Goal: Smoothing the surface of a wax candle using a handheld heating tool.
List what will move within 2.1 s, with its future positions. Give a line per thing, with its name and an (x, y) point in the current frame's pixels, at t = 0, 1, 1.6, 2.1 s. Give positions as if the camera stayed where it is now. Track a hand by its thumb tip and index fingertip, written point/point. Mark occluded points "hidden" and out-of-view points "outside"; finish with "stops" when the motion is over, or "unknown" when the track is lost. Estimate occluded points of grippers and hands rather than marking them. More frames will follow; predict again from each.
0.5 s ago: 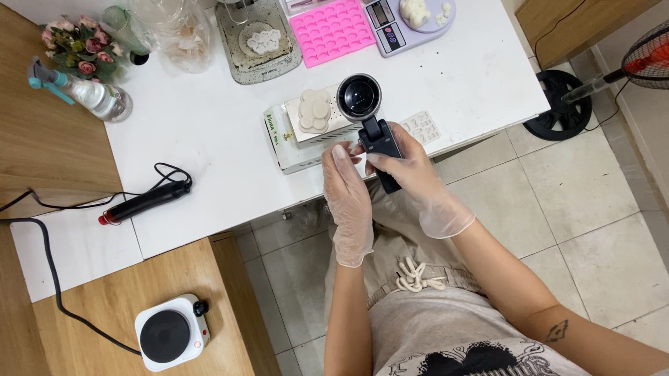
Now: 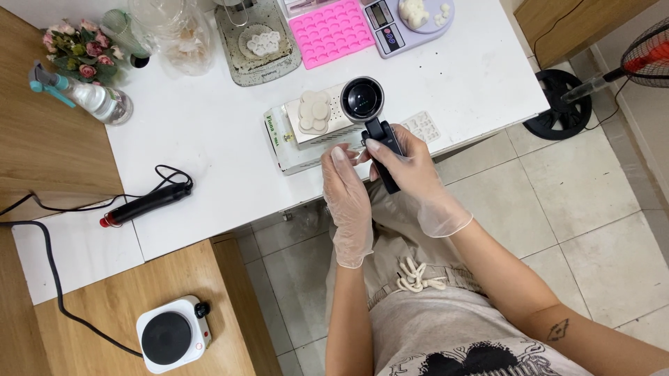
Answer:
right hand: (370, 143)/(371, 141) (379, 138)/(372, 127) (376, 149)/(370, 132) (381, 151)/(373, 136)

